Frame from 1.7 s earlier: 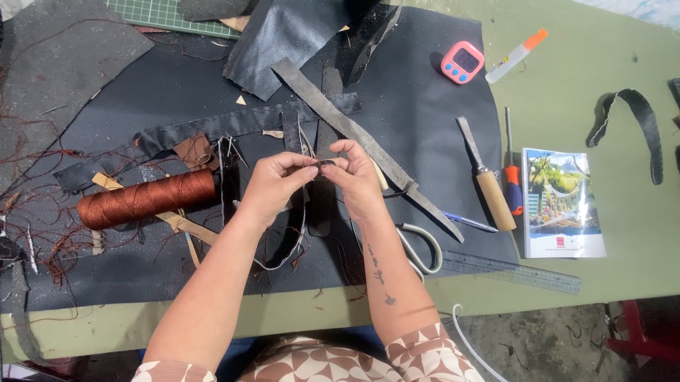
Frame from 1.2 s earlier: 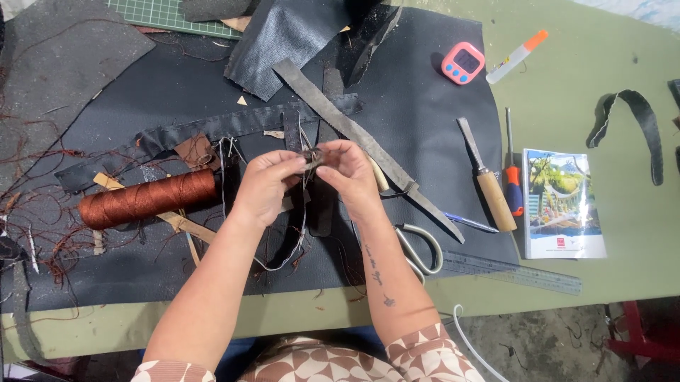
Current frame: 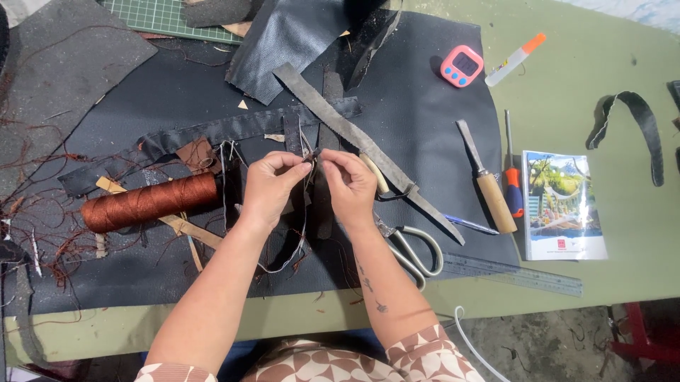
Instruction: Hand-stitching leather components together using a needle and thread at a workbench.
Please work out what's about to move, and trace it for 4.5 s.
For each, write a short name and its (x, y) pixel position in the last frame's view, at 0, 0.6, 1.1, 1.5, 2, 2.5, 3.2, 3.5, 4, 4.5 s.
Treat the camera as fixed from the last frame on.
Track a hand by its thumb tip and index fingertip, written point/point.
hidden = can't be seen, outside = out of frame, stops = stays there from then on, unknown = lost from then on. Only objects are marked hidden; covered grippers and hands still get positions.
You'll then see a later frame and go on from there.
right hand: (325, 161)/(322, 153) (331, 157)/(333, 154) (330, 161)/(344, 138) (323, 167)/(344, 131) (319, 173)/(337, 130) (321, 168)/(336, 131) (323, 166)/(347, 126) (322, 168)/(348, 126) (322, 169)/(347, 127) (316, 175)/(324, 143)

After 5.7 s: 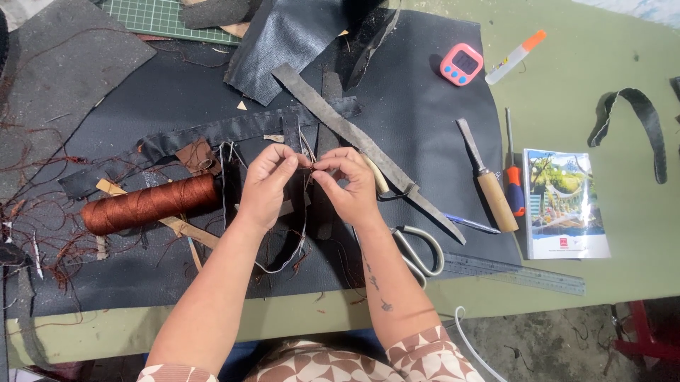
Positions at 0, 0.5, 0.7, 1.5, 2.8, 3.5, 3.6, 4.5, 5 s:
left hand: (295, 155)/(296, 161) (298, 156)/(298, 162) (293, 154)/(293, 158) (292, 154)/(293, 160) (311, 168)/(312, 167) (309, 171)/(299, 157) (306, 172)/(297, 160) (304, 162)/(304, 164) (306, 163)/(304, 163)
right hand: (314, 171)/(316, 165) (306, 179)/(308, 161) (311, 176)/(310, 164) (310, 175)/(309, 170) (321, 166)/(319, 170) (327, 163)/(322, 166) (329, 162)/(324, 165) (333, 158)/(327, 158) (339, 154)/(329, 160)

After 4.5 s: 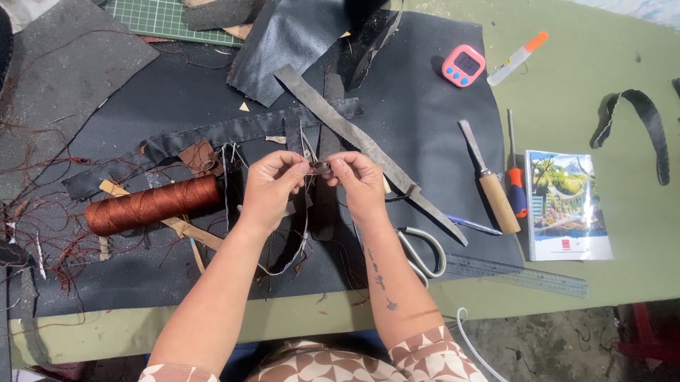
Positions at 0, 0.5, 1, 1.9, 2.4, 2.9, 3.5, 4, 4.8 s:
small dark leather loop with thread: (320, 168) (319, 165) (319, 169) (318, 162) (323, 168) (308, 162) (305, 158) (307, 160) (318, 182)
left hand: (306, 164)/(306, 165) (308, 164)/(306, 164) (310, 166)/(307, 168) (309, 163)/(308, 163) (314, 169)/(313, 168) (299, 156)/(296, 160) (302, 159)/(301, 161) (290, 152)/(289, 156) (309, 169)/(307, 173)
right hand: (335, 159)/(329, 159) (341, 155)/(330, 161) (328, 166)/(324, 158) (325, 165)/(326, 163) (333, 165)/(334, 161) (311, 171)/(315, 158) (310, 172)/(304, 152) (306, 174)/(307, 175) (340, 158)/(335, 156)

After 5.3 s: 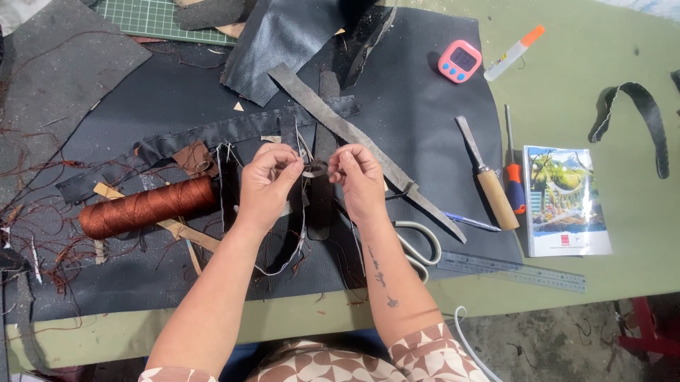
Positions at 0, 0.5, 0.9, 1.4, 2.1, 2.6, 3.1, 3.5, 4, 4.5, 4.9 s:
left hand: (302, 161)/(299, 165) (297, 158)/(294, 164) (297, 159)/(294, 166) (297, 160)/(292, 166) (303, 163)/(299, 169) (309, 168)/(308, 167) (307, 167)/(308, 170) (307, 165)/(310, 167) (311, 173)/(304, 154) (293, 161)/(299, 149) (295, 160)/(303, 152)
right hand: (344, 151)/(337, 153) (348, 150)/(342, 151) (347, 150)/(342, 151) (341, 152)/(336, 154) (326, 159)/(323, 160) (325, 160)/(319, 162) (332, 157)/(326, 157) (328, 159)/(323, 158) (328, 158)/(324, 156) (342, 153)/(337, 156) (336, 158)/(331, 159)

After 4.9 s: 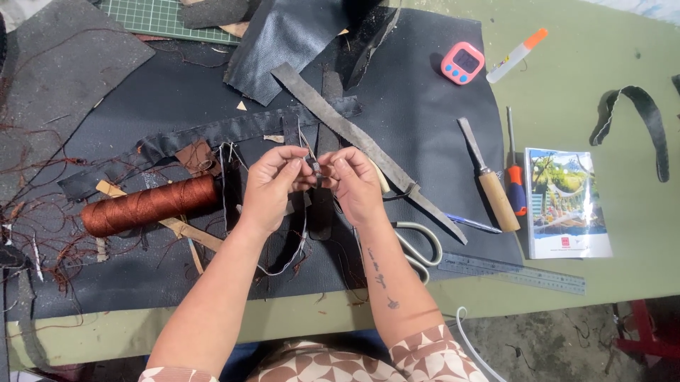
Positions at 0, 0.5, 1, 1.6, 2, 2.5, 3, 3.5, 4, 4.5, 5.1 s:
small dark leather loop with thread: (316, 170) (323, 167) (323, 174) (314, 165) (312, 164) (308, 165) (308, 172) (304, 160) (299, 160) (296, 164) (324, 182)
left hand: (297, 160)/(305, 152) (305, 164)/(311, 156) (314, 190)/(319, 185) (291, 159)/(290, 165) (255, 144)/(248, 141) (295, 157)/(300, 162) (301, 165)/(304, 161) (288, 153)/(292, 154) (281, 151)/(283, 154) (281, 150)/(282, 157) (316, 178)/(313, 183)
right hand: (338, 158)/(333, 160) (344, 155)/(339, 157) (352, 152)/(348, 155) (330, 161)/(326, 167) (331, 162)/(326, 168) (329, 165)/(325, 168) (314, 175)/(313, 179) (317, 171)/(317, 176) (314, 171)/(313, 176) (309, 175)/(310, 178) (322, 165)/(323, 165)

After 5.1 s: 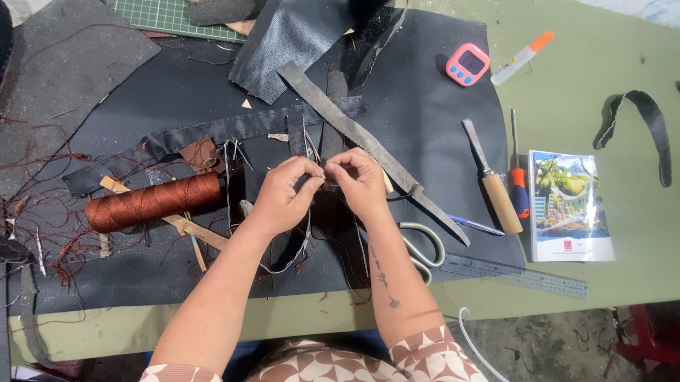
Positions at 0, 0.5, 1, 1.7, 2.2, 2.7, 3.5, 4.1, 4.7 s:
small dark leather loop with thread: (328, 181) (324, 175) (304, 169) (314, 167) (313, 166) (313, 167) (318, 183) (318, 175) (327, 178)
left hand: (321, 177)/(318, 182) (308, 165)/(310, 169) (292, 155)/(294, 156) (301, 158)/(303, 163) (303, 160)/(307, 163) (299, 158)/(302, 162) (317, 169)/(316, 173) (312, 172)/(311, 172) (319, 183)/(325, 178)
right hand: (327, 165)/(327, 164) (318, 172)/(320, 165) (301, 177)/(310, 163) (304, 175)/(312, 173) (311, 178)/(314, 174) (329, 165)/(329, 165) (319, 173)/(320, 172) (327, 168)/(322, 166) (333, 165)/(333, 154)

